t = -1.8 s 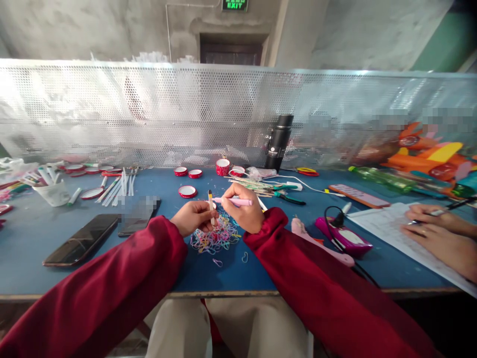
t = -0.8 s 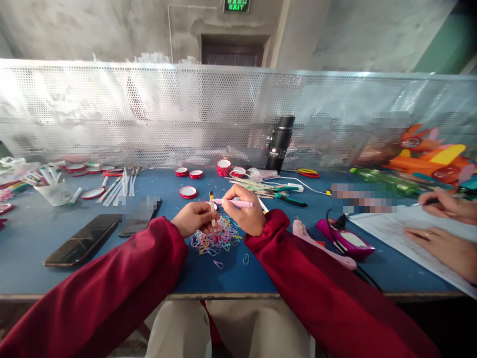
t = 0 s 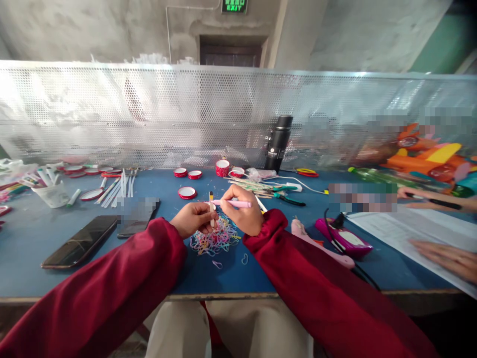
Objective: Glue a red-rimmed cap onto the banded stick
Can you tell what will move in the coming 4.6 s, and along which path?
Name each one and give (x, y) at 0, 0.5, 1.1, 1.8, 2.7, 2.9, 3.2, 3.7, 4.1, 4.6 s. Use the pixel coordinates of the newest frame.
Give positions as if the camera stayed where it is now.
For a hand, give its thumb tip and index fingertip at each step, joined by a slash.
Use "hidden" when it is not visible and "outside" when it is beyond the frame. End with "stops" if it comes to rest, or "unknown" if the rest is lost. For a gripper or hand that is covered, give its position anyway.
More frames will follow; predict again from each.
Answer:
small wooden stick with yellow and black bands: (212, 207) (210, 206) (210, 207) (210, 207) (210, 206) (208, 203) (205, 199) (208, 201) stops
pink marker pen: (233, 203) (235, 201) (235, 201) (233, 202) (233, 196) (233, 194) (233, 192) (237, 196) (230, 200) (228, 202)
left hand: (224, 213)/(215, 220) (222, 213)/(215, 219) (222, 213)/(216, 217) (221, 212)/(215, 218) (221, 212)/(217, 216) (219, 214)/(215, 213) (218, 214)/(214, 210) (218, 212)/(214, 214) (219, 212)/(211, 213) (220, 215)/(210, 216)
right hand: (223, 200)/(226, 205) (225, 199)/(228, 203) (224, 199)/(227, 203) (224, 198)/(227, 203) (225, 194)/(222, 194) (224, 195)/(221, 193) (226, 194)/(225, 192) (227, 193)/(226, 192) (222, 198)/(222, 199) (220, 200)/(220, 202)

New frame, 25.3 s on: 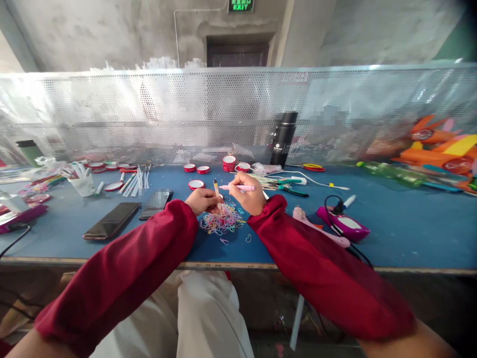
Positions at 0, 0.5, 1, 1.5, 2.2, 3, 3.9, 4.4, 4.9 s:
small wooden stick with yellow and black bands: (217, 192) (216, 192) (216, 190) (215, 187) (218, 186) (216, 189) (224, 198) (234, 218) (230, 209)
pink marker pen: (237, 187) (235, 189) (240, 185) (239, 184) (238, 186) (238, 184) (234, 148) (239, 143) (247, 130)
left hand: (227, 199)/(222, 203) (228, 199)/(223, 203) (225, 193)/(222, 198) (226, 197)/(222, 196) (223, 196)/(225, 194) (224, 197)/(218, 200) (230, 208)/(232, 210) (237, 228)/(246, 228) (234, 219)/(242, 220)
right hand: (229, 186)/(233, 190) (229, 186)/(232, 191) (233, 182)/(235, 186) (231, 183)/(229, 182) (230, 184)/(228, 180) (226, 182)/(228, 183) (230, 146)/(231, 146) (238, 139)/(239, 141) (238, 127)/(240, 128)

